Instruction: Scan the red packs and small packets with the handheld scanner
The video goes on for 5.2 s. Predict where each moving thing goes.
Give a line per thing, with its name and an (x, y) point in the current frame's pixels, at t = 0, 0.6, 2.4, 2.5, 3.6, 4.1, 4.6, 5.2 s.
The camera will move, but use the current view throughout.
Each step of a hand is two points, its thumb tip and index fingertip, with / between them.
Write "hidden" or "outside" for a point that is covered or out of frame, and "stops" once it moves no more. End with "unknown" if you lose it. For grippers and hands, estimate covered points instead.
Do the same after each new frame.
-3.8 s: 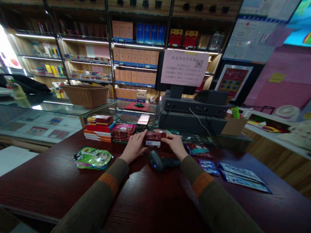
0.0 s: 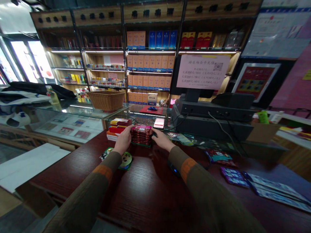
red and teal snack pack: (220, 157) (220, 157) (220, 157) (220, 157) (222, 157) (226, 157) (219, 150) (194, 143)
left hand: (129, 134)/(135, 126) (141, 135)/(148, 129) (209, 156)/(210, 151) (210, 156)/(211, 151) (213, 156)/(214, 153) (212, 154)/(218, 151) (208, 152)/(211, 144) (183, 146)/(188, 139)
right hand: (153, 137)/(150, 128) (167, 141)/(163, 132) (232, 159)/(227, 151) (233, 160)/(228, 152) (237, 163)/(230, 158) (237, 162)/(231, 156) (231, 158)/(224, 150) (208, 151)/(202, 144)

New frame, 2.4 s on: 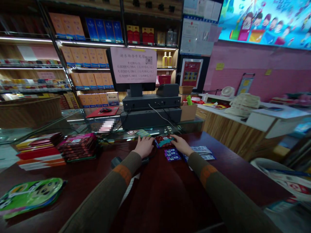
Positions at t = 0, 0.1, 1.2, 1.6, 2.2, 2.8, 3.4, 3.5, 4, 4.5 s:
red and teal snack pack: (164, 140) (164, 140) (166, 142) (168, 141) (161, 137) (139, 138) (124, 142) (121, 143) (116, 145) (116, 145)
left hand: (153, 146)/(155, 140) (154, 145)/(156, 140) (159, 144)/(161, 140) (157, 142)/(162, 138) (152, 142)/(155, 134) (128, 145)/(134, 135) (111, 157)/(115, 140) (108, 159)/(111, 141) (105, 154)/(108, 148) (103, 150)/(105, 147)
right hand: (172, 141)/(169, 136) (173, 141)/(170, 136) (176, 143)/(173, 140) (177, 142)/(173, 138) (170, 140)/(166, 135) (152, 142)/(148, 136) (139, 150)/(132, 139) (136, 150)/(129, 140) (125, 150)/(126, 144) (124, 146)/(125, 143)

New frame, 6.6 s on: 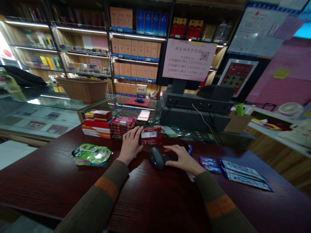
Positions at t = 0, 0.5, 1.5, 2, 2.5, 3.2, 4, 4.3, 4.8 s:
red and teal snack pack: (151, 137) (150, 136) (149, 137) (149, 136) (149, 135) (150, 137) (152, 135) (153, 130) (153, 133)
black handheld barcode scanner: (161, 158) (163, 157) (170, 152) (167, 153) (166, 154) (163, 153) stops
left hand: (140, 144)/(142, 127) (139, 143)/(142, 128) (138, 143)/(142, 128) (138, 143)/(142, 128) (139, 143)/(141, 127) (140, 144)/(144, 128) (140, 142)/(143, 126) (144, 140)/(138, 124) (142, 134)/(141, 130)
right hand: (166, 163)/(164, 147) (168, 164)/(164, 154) (174, 159)/(172, 149) (171, 161)/(169, 150) (169, 161)/(169, 150) (163, 137)/(162, 129) (161, 134)/(161, 136) (164, 132)/(163, 135) (165, 135)/(162, 135)

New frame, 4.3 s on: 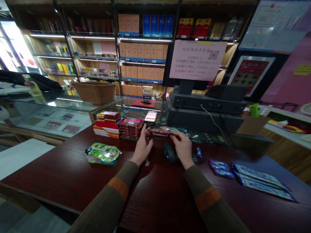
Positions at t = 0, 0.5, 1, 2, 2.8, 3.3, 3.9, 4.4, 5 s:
red and teal snack pack: (161, 131) (161, 134) (162, 133) (145, 123) (129, 119) stops
left hand: (152, 140)/(146, 125) (150, 135)/(149, 131) (152, 136)/(149, 130) (136, 128)/(134, 121) (119, 129)/(119, 117) (117, 130)/(119, 118) (119, 131)/(120, 117) (119, 131)/(119, 117) (117, 129)/(117, 117)
right hand: (172, 133)/(171, 136) (173, 136)/(170, 136) (175, 137)/(171, 135) (153, 133)/(152, 123) (139, 130)/(136, 120) (139, 131)/(137, 121) (139, 132)/(137, 121) (139, 134)/(137, 121) (145, 134)/(143, 121)

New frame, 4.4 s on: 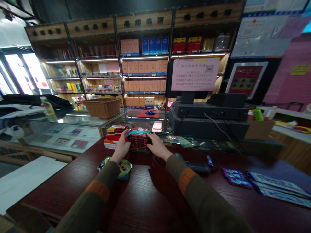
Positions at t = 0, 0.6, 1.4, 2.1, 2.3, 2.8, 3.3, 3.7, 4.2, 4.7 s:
bunch of long blue and white packets: (279, 190) (279, 190) (279, 190) (279, 190) (279, 190) (279, 190) (279, 190) (270, 185) (270, 183) (274, 180)
left hand: (129, 143)/(129, 130) (127, 142)/(128, 130) (155, 146)/(159, 138) (172, 149)/(176, 144) (174, 150)/(177, 145) (190, 151)/(196, 147) (234, 169)/(239, 163) (277, 198)/(262, 172) (269, 189)/(259, 172) (259, 182)/(254, 175)
right hand: (149, 145)/(146, 133) (154, 145)/(151, 133) (181, 152)/(175, 140) (209, 158)/(205, 149) (216, 161)/(211, 151) (224, 161)/(220, 152) (255, 172)/(248, 161) (269, 181)/(259, 170) (268, 191)/(258, 173) (279, 188)/(265, 175)

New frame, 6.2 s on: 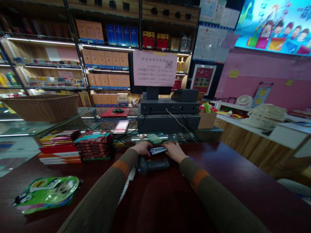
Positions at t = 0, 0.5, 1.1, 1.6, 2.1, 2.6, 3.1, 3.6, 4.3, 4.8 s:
bunch of long blue and white packets: (158, 150) (156, 152) (143, 158) stops
single long blue and white packet: hidden hidden (141, 144) (128, 146) (133, 150) (132, 151) (130, 149) (127, 147) stops
left hand: (149, 156)/(152, 148) (150, 153)/(152, 147) (133, 148)/(136, 144) (119, 150)/(121, 148) (120, 153)/(120, 149) (120, 157)/(122, 149) (116, 156)/(118, 149) (114, 155)/(115, 148) (112, 154)/(114, 147) (111, 154)/(114, 147)
right hand: (166, 150)/(162, 147) (163, 150)/(161, 149) (145, 145)/(145, 144) (135, 146)/(134, 144) (144, 147)/(145, 143) (143, 146)/(145, 144) (146, 148)/(146, 141) (152, 172)/(148, 161) (153, 172)/(149, 158) (152, 171)/(149, 159)

